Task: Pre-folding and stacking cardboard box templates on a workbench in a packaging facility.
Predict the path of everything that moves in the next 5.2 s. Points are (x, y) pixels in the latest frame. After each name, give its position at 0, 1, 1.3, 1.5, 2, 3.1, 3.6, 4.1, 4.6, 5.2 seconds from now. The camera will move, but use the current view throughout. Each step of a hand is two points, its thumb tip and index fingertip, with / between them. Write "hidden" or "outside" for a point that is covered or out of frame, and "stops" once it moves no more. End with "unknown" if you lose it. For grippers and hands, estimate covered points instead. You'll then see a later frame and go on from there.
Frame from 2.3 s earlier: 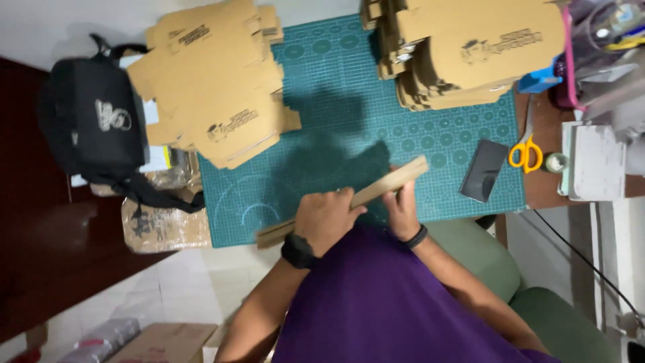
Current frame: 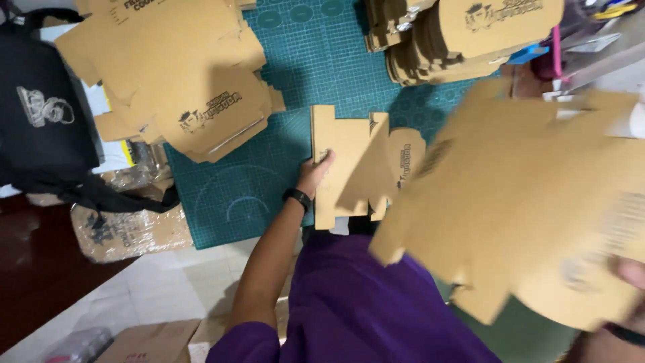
stack of brown cardboard box templates: (361, 166) (388, 176) (383, 160) (376, 165) (373, 176) (374, 180) (395, 154) (363, 161) stops
left hand: (336, 151)/(333, 159) (371, 196)/(358, 185) (332, 181)/(321, 167) (341, 174)/(300, 154) (361, 182)/(329, 155) (356, 193)/(310, 163) (356, 191)/(349, 178) (324, 180)/(309, 182) (334, 178)/(312, 176) (325, 173)/(309, 176)

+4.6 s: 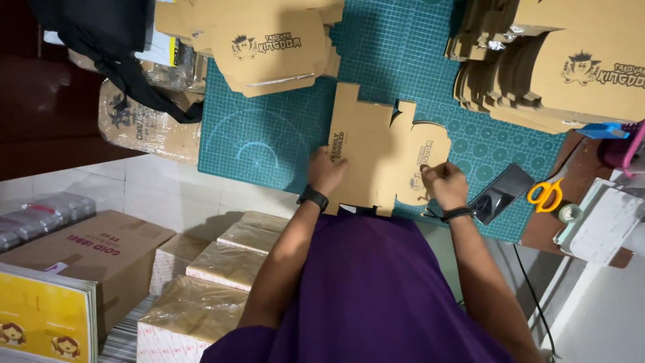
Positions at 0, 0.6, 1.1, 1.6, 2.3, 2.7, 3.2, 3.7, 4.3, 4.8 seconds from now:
stack of brown cardboard box templates: (383, 156) (382, 154) (383, 158) (381, 157) (385, 157) (401, 164) (355, 184) (318, 220) (320, 234) (318, 243)
left hand: (348, 161)/(329, 150) (343, 153)/(327, 149) (349, 150)/(335, 147) (342, 151)/(331, 156) (364, 144)/(349, 142) (384, 162)/(372, 158) (273, 141)/(305, 123) (245, 143)/(253, 125) (296, 147)/(303, 108) (261, 145)/(262, 128)
right hand: (421, 171)/(437, 167) (423, 169)/(434, 168) (423, 168)/(439, 165) (423, 169)/(442, 165) (422, 169)/(442, 165) (465, 158)/(453, 163) (452, 212)/(431, 174) (366, 274)/(375, 223) (352, 298)/(357, 263) (388, 332)/(359, 253)

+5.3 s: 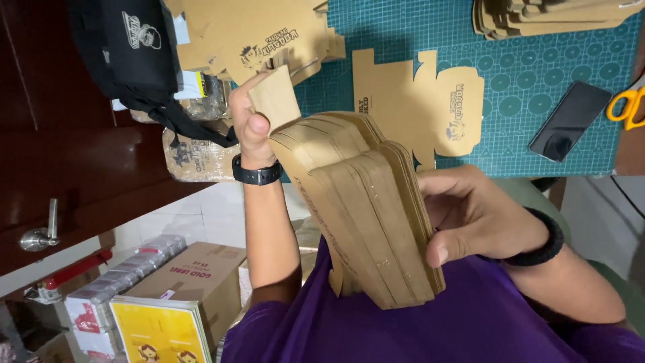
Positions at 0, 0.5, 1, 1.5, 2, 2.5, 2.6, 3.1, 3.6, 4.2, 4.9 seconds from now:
stack of brown cardboard box templates: (348, 192) (362, 188) (363, 173) (365, 172) (369, 173) (365, 175) (366, 175) (364, 172) (360, 171) (361, 168) (360, 165)
left hand: (258, 121)/(283, 100) (269, 112)/(297, 96) (274, 101)/(302, 77) (270, 102)/(300, 73) (273, 103)/(303, 74) (267, 106)/(300, 72) (266, 106)/(299, 73) (267, 106)/(298, 65) (269, 104)/(300, 63) (263, 100)/(294, 54) (261, 101)/(289, 54)
right hand: (437, 255)/(378, 194) (453, 246)/(398, 183) (452, 264)/(422, 171) (457, 261)/(423, 167) (453, 263)/(430, 162) (454, 258)/(432, 161) (453, 258)/(431, 162) (451, 253)/(433, 164) (457, 213)/(469, 140) (444, 264)/(424, 169) (447, 260)/(427, 167)

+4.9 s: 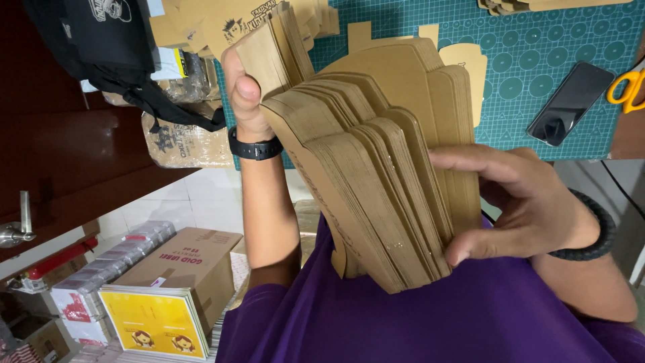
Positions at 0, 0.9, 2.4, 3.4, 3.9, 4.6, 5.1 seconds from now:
left hand: (249, 83)/(279, 27) (252, 83)/(282, 29) (244, 83)/(266, 30) (232, 88)/(251, 43) (242, 84)/(258, 35) (242, 85)/(254, 36) (240, 86)/(259, 42)
right hand: (455, 257)/(437, 158) (449, 267)/(430, 170) (448, 277)/(425, 190) (451, 266)/(432, 185) (446, 278)/(437, 215) (455, 269)/(445, 219) (450, 246)/(436, 223)

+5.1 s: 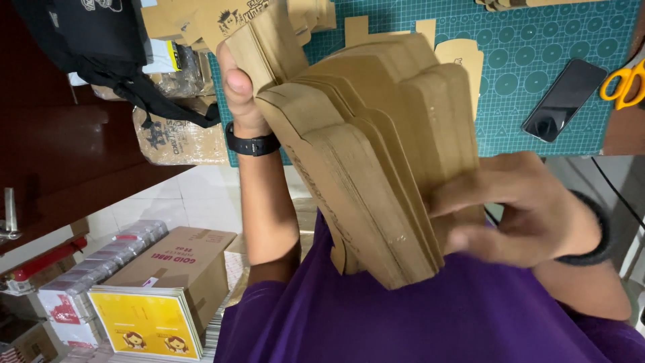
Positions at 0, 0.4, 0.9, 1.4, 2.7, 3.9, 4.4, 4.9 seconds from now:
stack of brown cardboard box templates: (371, 149) (373, 148) (375, 147) (378, 145) (375, 145) (372, 144) (334, 161) (215, 199)
small bunch of foil-lined cardboard box templates: hidden hidden hidden hidden hidden hidden (275, 195) (213, 200)
left hand: (236, 78)/(255, 34) (243, 76)/(265, 25) (242, 77)/(267, 37) (245, 74)/(256, 30) (242, 76)/(253, 30) (244, 77)/(265, 38) (240, 76)/(237, 54) (197, 107)/(193, 94)
right hand: (451, 239)/(436, 217) (440, 272)/(448, 221) (449, 215)/(448, 174) (440, 271)/(438, 210) (440, 282)/(430, 221) (450, 217)/(438, 198) (363, 221)/(346, 170) (225, 235)/(239, 227)

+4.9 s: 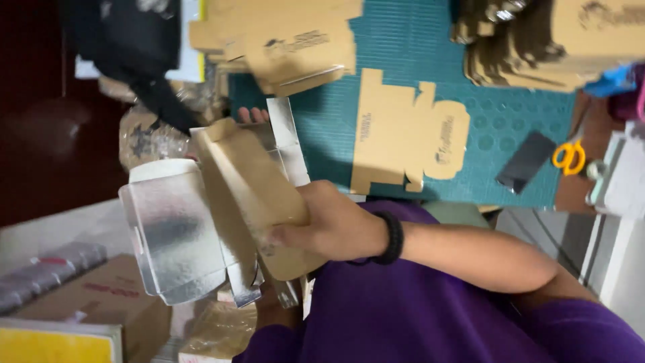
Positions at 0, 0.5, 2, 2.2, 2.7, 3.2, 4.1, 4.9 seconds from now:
stack of brown cardboard box templates: (257, 202) (288, 187) (294, 151) (379, 163) outside outside stops
small bunch of foil-lined cardboard box templates: (197, 222) (220, 244) (207, 126) (302, 73) (274, 2) (274, 2) hidden hidden
loose pile of brown cardboard box templates: (282, 30) (282, 30) (282, 30) (282, 30) (282, 30) (282, 30) (284, 10) outside
left hand: (212, 124)/(213, 111) (161, 212)/(160, 210) (254, 83)/(223, 116) (388, 56)/(330, 60) (297, 52)/(277, 41) (207, 93)/(196, 84) (241, 1)/(222, 22) outside
right hand: (272, 235)/(281, 231) (391, 190)/(380, 159) (351, 189)/(348, 156) (424, 200)/(418, 175) outside (530, 101)/(504, 103) outside outside

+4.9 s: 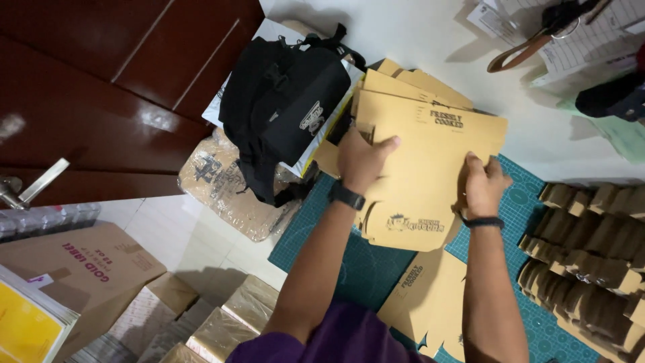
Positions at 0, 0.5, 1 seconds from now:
loose pile of brown cardboard box templates: (423, 166) (461, 261) (466, 350)
left hand: (404, 142)/(370, 128) (402, 253)/(392, 221) (406, 319)/(400, 265)
right hand: (471, 155)/(480, 160) (492, 284)/(502, 272) outside

